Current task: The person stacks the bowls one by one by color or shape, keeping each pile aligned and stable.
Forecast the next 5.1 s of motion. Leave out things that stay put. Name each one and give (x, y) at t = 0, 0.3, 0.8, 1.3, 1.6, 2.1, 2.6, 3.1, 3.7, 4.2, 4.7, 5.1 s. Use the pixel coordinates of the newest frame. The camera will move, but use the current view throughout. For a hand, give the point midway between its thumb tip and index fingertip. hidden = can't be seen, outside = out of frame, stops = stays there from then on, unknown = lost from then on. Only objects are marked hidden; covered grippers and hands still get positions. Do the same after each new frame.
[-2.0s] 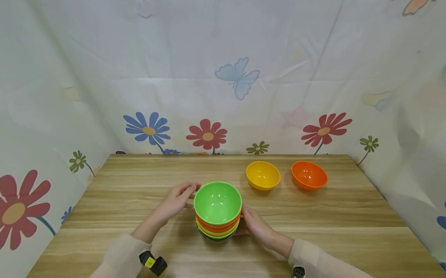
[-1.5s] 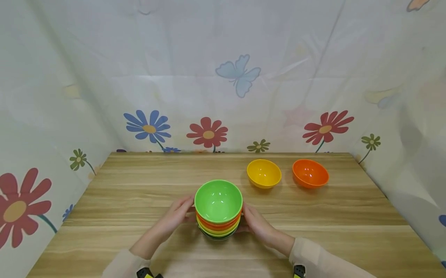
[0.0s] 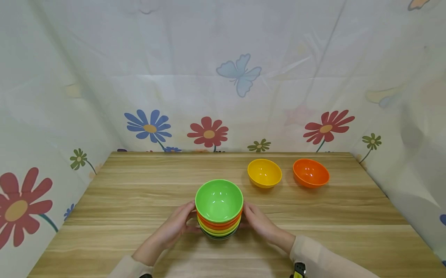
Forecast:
right hand: (239, 201) (240, 197) (245, 193) (257, 178) (266, 169) (274, 165) (279, 165) (280, 167) (280, 167) (280, 167) (279, 164) (276, 160)

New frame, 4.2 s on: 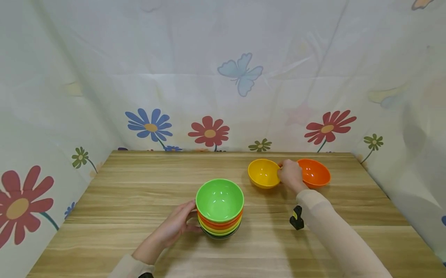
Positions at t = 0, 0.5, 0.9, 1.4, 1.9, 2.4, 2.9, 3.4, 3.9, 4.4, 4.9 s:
yellow plastic bowl: (266, 173) (264, 172) (263, 170) (259, 168) (252, 165) (245, 162) (238, 165) (231, 171) (223, 181) (220, 190) (219, 194)
right hand: (281, 167) (280, 164) (276, 159) (270, 155) (262, 150) (255, 146) (247, 148) (240, 152) (232, 160) (228, 167) (227, 171)

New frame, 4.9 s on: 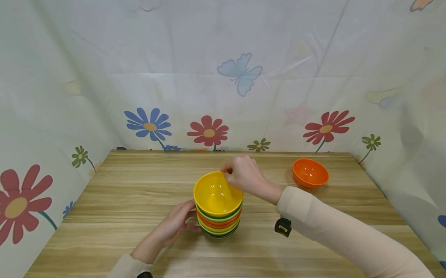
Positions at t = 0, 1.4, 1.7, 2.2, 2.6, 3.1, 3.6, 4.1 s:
right hand: (226, 171) (225, 174) (224, 174) (225, 166) (234, 169) (252, 168) (275, 166) (292, 164)

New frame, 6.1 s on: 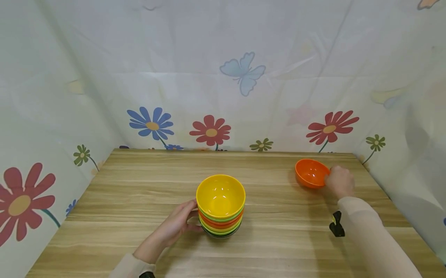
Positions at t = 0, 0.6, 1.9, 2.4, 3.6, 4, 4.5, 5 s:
orange plastic bowl: (313, 174) (313, 174) (301, 174) (286, 174) (268, 166) (264, 164) (254, 161) (240, 165)
right hand: (329, 175) (330, 176) (317, 169) (301, 167) (279, 153) (275, 150) (265, 146) (251, 149)

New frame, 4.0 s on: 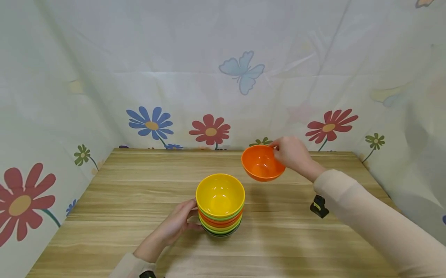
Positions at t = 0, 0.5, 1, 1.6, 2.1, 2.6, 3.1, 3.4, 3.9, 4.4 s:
orange plastic bowl: (263, 163) (253, 160) (240, 164) (229, 173) (223, 184) (222, 188) (220, 191) stops
right hand: (274, 148) (264, 145) (250, 147) (239, 155) (233, 163) (230, 166) (230, 169) stops

